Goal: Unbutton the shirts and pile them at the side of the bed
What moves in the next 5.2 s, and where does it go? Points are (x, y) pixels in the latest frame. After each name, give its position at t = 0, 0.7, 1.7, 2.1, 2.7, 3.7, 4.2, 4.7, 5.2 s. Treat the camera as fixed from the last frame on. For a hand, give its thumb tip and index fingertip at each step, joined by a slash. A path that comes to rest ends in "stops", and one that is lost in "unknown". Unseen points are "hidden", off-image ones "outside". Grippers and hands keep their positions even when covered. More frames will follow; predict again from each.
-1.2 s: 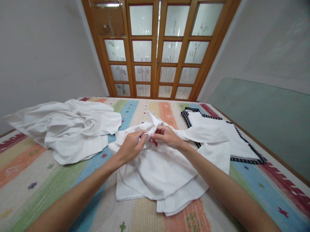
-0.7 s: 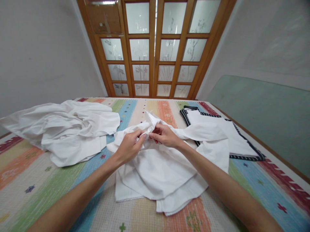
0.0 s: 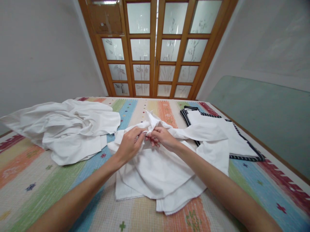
left hand: (145, 133)/(149, 134) (147, 136)/(149, 135) (148, 137)/(148, 137) (147, 136)/(148, 136) (149, 137)/(148, 135) (147, 135)/(145, 135) (148, 136)/(146, 135) (148, 137)/(145, 136) (149, 137)/(148, 141)
right hand: (148, 135)/(148, 138) (149, 132)/(151, 139) (150, 136)/(155, 143) (146, 131)/(150, 138) (145, 130)/(151, 135) (146, 131)/(149, 137) (146, 133)/(149, 138) (145, 133)/(150, 137) (147, 132)/(153, 136)

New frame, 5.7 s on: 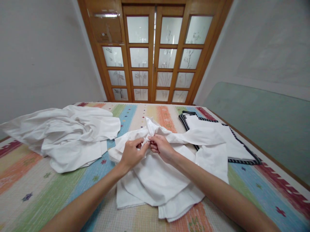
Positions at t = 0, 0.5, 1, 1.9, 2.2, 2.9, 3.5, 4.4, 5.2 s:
left hand: (148, 143)/(145, 149) (146, 144)/(142, 151) (144, 137)/(136, 145) (140, 131)/(138, 135) (139, 131)/(135, 136) (148, 143)/(146, 140) (148, 148)/(147, 147) (145, 146)/(145, 148) (148, 148)/(148, 149)
right hand: (147, 137)/(154, 141) (144, 141)/(146, 143) (161, 124)/(163, 129) (147, 134)/(153, 144) (147, 139)/(152, 145) (151, 135)/(152, 140) (148, 141)/(152, 149) (149, 145)/(150, 150) (148, 146)/(151, 153)

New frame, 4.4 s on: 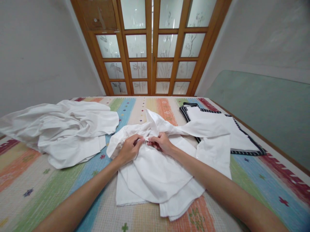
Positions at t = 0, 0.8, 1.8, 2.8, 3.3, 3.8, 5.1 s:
white button-up shirt: (162, 162) (162, 163) (162, 163) (159, 158) (159, 142) (161, 144) (161, 146)
left hand: (144, 140)/(144, 143) (147, 143)/(146, 143) (146, 143)/(146, 143) (141, 135)/(138, 136) (129, 122)/(126, 120) (159, 166)/(162, 167) (158, 139)/(159, 140)
right hand: (148, 139)/(149, 145) (146, 141)/(150, 147) (144, 138)/(149, 147) (158, 125)/(160, 133) (183, 115)/(181, 121) (156, 142)/(161, 145) (154, 130)/(162, 141)

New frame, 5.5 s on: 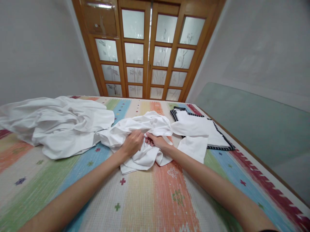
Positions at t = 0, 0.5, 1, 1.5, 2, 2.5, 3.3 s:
right hand: (145, 132)/(147, 141) (146, 135)/(146, 144) (145, 136)/(146, 146) (146, 136)/(147, 145) (146, 136)/(150, 147) (146, 137)/(149, 145) (146, 137)/(149, 144)

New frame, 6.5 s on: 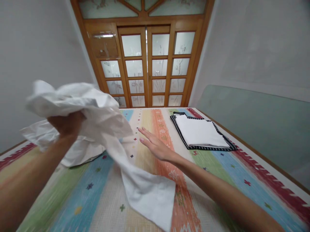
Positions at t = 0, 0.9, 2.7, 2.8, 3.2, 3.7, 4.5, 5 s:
white button-up shirt: (94, 119) hidden (79, 136) (79, 136) (79, 133) (73, 132) (78, 135) (78, 135)
white T-shirt: (201, 132) (201, 132) (201, 132) (201, 132) (200, 129) (186, 120) (180, 144) (179, 142)
black striped shirt: (209, 148) (209, 148) (209, 148) (209, 148) (209, 148) (198, 133) (184, 134) (184, 134)
right hand: (139, 140)/(137, 130) (139, 183)/(136, 180) (187, 138)/(187, 133) (187, 139)/(187, 133) (188, 134)/(190, 133) (192, 121)/(190, 120) (178, 137)/(178, 142) (194, 140)/(193, 142)

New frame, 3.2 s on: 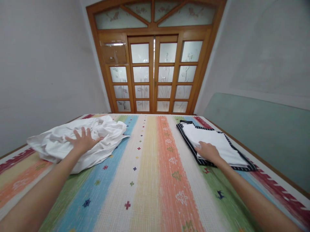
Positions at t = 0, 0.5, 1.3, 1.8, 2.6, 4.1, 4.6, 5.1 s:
white T-shirt: (212, 144) (196, 132) (190, 162) (188, 158) (137, 169) (136, 139) (147, 164) (148, 167)
black striped shirt: (232, 168) (212, 150) (200, 155) stops
left hand: (102, 136)/(89, 129) (117, 135)/(115, 128) (177, 161)/(170, 151) (173, 148)/(175, 145) (138, 157)/(132, 160) unknown
right hand: (197, 148)/(199, 146) (202, 133)/(200, 131) (188, 152)/(187, 157) (205, 156)/(203, 158) (186, 155)/(185, 148) (189, 110)/(187, 110) (194, 138)/(193, 137) (153, 157)/(161, 165)

